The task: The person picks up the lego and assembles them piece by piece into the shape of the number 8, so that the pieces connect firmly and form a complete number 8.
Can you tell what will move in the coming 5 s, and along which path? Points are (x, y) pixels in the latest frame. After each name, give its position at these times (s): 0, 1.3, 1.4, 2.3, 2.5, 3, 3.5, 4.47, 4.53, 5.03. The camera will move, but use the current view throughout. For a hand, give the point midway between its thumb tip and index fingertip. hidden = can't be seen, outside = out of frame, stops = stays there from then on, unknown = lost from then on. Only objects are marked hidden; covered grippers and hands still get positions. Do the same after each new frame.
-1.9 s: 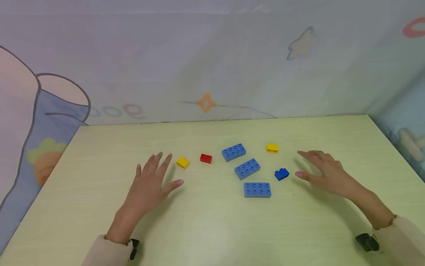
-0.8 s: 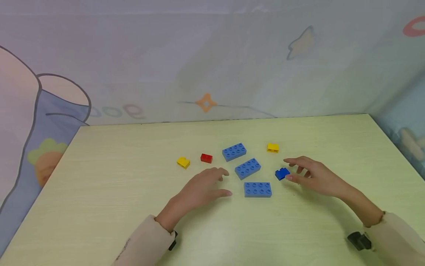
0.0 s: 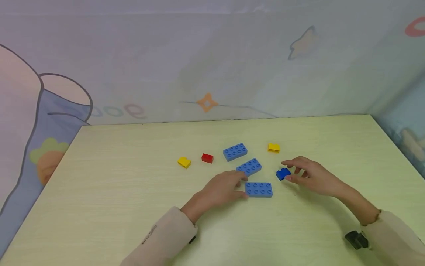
small dark blue lego brick: (284, 174) (283, 176) (283, 176) (282, 181) (281, 180) (281, 181) (273, 184) stops
right hand: (278, 169) (279, 175) (279, 175) (275, 177) (275, 178) (275, 179) (267, 181) (264, 184) stops

